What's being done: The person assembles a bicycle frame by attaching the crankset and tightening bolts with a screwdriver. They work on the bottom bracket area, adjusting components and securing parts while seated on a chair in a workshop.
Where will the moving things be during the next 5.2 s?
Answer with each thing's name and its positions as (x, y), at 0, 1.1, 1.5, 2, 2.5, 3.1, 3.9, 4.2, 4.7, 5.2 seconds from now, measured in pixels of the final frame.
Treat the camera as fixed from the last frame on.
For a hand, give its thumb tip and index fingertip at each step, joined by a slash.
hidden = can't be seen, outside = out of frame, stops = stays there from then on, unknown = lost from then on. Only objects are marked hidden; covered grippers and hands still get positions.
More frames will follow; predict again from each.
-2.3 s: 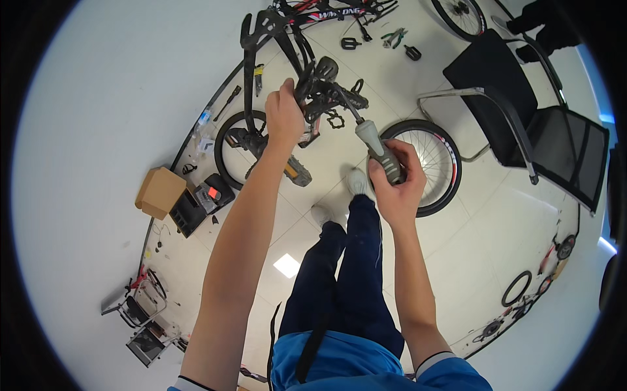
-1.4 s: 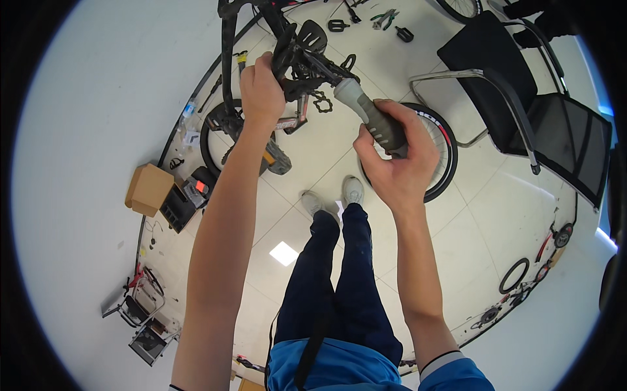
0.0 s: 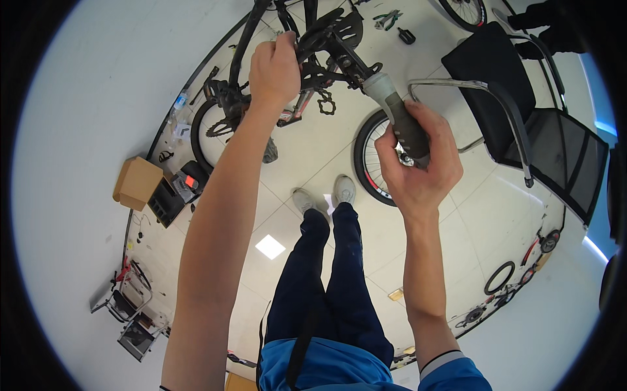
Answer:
black bicycle frame with crankset: (279, 68) (277, 83) (275, 90) (271, 91) (274, 90) (277, 92) (281, 97) (278, 98) (268, 95) (263, 92)
grey-handled screwdriver: (392, 106) (386, 109) (392, 110) (397, 96) (392, 101) (395, 100) (408, 111) (404, 113) (397, 108) (382, 92)
left hand: (293, 54)/(291, 37) (292, 54)/(298, 58) (289, 61)/(298, 68) (295, 69)/(295, 69) (297, 70)/(297, 68) (294, 65)/(301, 73) (309, 82)/(304, 76) (305, 84)/(301, 78) (294, 80)/(293, 78) (275, 63)/(291, 78)
right hand: (394, 127)/(409, 107) (400, 126)/(394, 117) (396, 128)/(405, 113) (399, 117)/(407, 99) (417, 99)/(401, 121) (404, 119)/(409, 109) (429, 112)/(400, 141) (423, 105)/(401, 145) (427, 92)/(398, 137) (388, 111)/(390, 106)

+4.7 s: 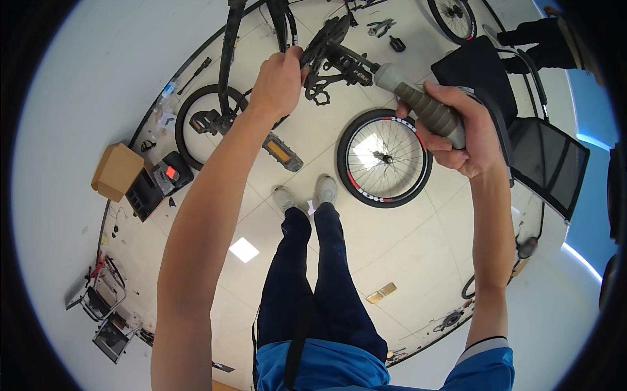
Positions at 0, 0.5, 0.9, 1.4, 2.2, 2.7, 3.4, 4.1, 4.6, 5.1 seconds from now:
black bicycle frame with crankset: (272, 78) (269, 74) (264, 75) (258, 77) (267, 77) (270, 80) (277, 78) stops
grey-handled screwdriver: (406, 91) (392, 77) (384, 76) (385, 70) (386, 93) (390, 99) (391, 84) (397, 81) (394, 93) (384, 108)
left hand: (300, 67)/(298, 65) (287, 46)/(298, 64) (281, 51)/(290, 66) (276, 53)/(287, 68) (298, 66)/(297, 63) (303, 66)/(302, 59) (307, 60)/(306, 56) (303, 64)/(304, 66) (301, 64)/(307, 61) (298, 51)/(302, 76)
right hand: (432, 79)/(405, 117) (398, 92)/(397, 91) (396, 98)/(396, 69) (407, 66)/(412, 80) (387, 85)/(386, 105) (402, 79)/(378, 114) (383, 86)/(396, 98) (390, 82)/(406, 73) (379, 100)/(400, 81) (367, 106)/(379, 97)

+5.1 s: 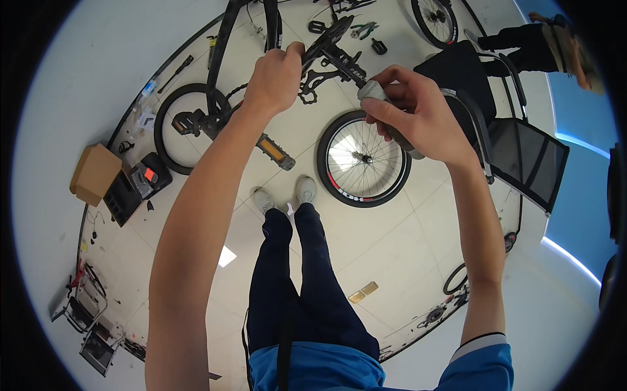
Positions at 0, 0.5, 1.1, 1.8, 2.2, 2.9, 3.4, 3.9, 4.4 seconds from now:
black bicycle frame with crankset: (266, 76) (261, 76) (256, 74) (258, 77) (258, 77) (258, 78) (253, 77) (241, 78) (236, 84)
grey-handled screwdriver: (380, 106) (383, 95) (378, 88) (377, 92) (380, 93) (381, 96) (365, 92) (338, 82) (335, 75)
left hand: (292, 47)/(293, 73) (287, 47)/(289, 69) (284, 47)/(290, 57) (285, 61)/(291, 50) (286, 63)/(292, 51) (286, 62)/(287, 57) (258, 53)/(264, 57) (232, 35)/(253, 53) (248, 47)/(255, 57)
right hand: (365, 103)/(374, 95) (373, 87)/(368, 84) (369, 82)/(364, 81) (371, 85)/(363, 85) (375, 87)/(366, 87) (378, 83)/(364, 91) (359, 83)/(347, 95) (329, 75)/(327, 93) (323, 68)/(324, 84)

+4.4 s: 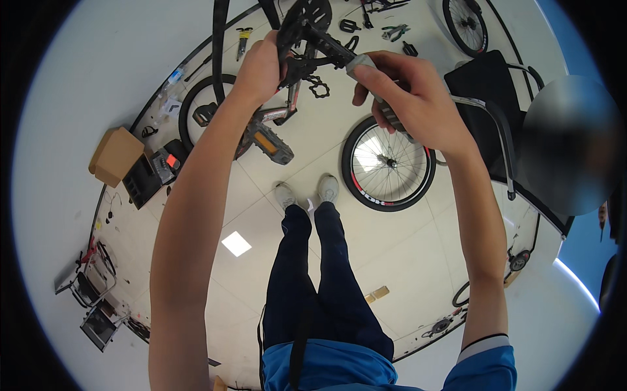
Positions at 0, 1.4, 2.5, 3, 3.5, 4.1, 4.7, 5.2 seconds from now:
black bicycle frame with crankset: (266, 78) (270, 66) (267, 71) (271, 73) (270, 78) (271, 85) (262, 94) (258, 119)
grey-handled screwdriver: (370, 78) (379, 73) (376, 61) (387, 83) (391, 70) (390, 81) (380, 141) (385, 215)
left hand: (281, 42)/(287, 52) (291, 49)/(291, 46) (288, 45)/(291, 53) (298, 58)/(298, 64) (299, 61)/(299, 68) (298, 69)/(300, 74) (301, 70)/(303, 80) (298, 121)/(296, 122)
right hand: (359, 71)/(358, 87) (370, 61)/(366, 78) (368, 68)/(379, 43) (376, 87)/(386, 101) (394, 84)/(399, 59) (380, 93)/(404, 77) (365, 152)/(377, 136) (372, 200)/(371, 196)

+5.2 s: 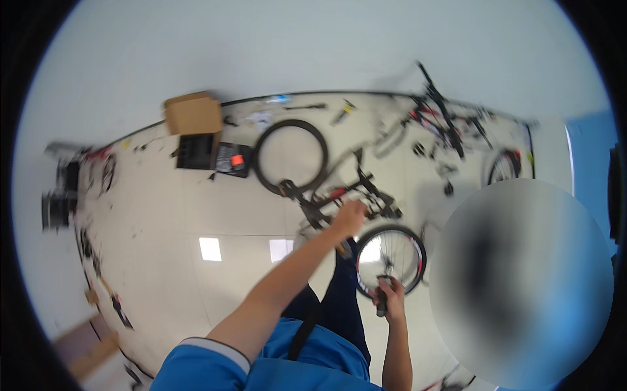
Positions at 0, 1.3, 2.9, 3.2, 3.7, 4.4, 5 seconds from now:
black bicycle frame with crankset: (343, 195) (232, 318) (77, 281) (68, 281) (71, 286) (65, 289) (60, 285)
grey-handled screwdriver: (383, 291) (211, 268) (67, 258) (61, 264) (61, 264) (65, 225) (58, 230)
left hand: (366, 213)/(363, 212) (228, 288)/(251, 286) (75, 278)/(83, 276) (68, 285)/(74, 280) (70, 295)/(75, 290) (63, 304)/(67, 298) (58, 296)/(62, 291)
right hand: (382, 279)/(380, 277) (192, 271)/(197, 258) (66, 262)/(68, 261) (60, 269)/(62, 268) (59, 269)/(63, 268) (65, 230)/(66, 227) (57, 232)/(59, 230)

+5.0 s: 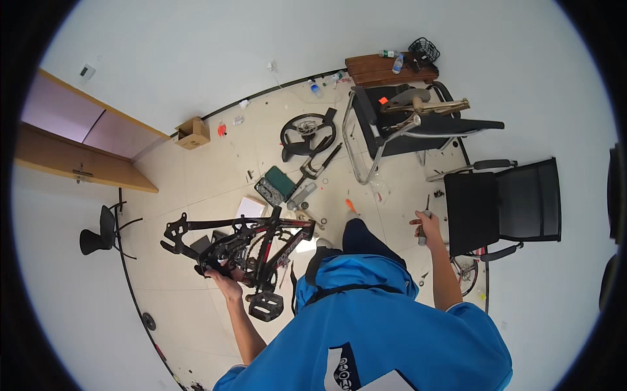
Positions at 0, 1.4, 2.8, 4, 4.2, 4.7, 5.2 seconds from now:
black bicycle frame with crankset: (243, 252) (278, 127) (366, 219) (413, 223) (415, 223) (428, 223) (435, 222)
grey-handled screwdriver: (424, 224) (426, 149) (474, 172) (452, 160) (444, 163) (436, 181) (450, 181)
left hand: (199, 277)/(225, 261) (206, 107)/(234, 127) (351, 237)/(360, 233) (428, 213)/(425, 218) (430, 216)/(426, 220) (431, 227)/(431, 230) (433, 233)/(431, 234)
right hand: (416, 212)/(418, 216) (414, 137)/(422, 145) (467, 166)/(467, 166) (444, 163)/(445, 162) (436, 166)/(436, 165) (431, 185)/(430, 185) (446, 185)/(444, 185)

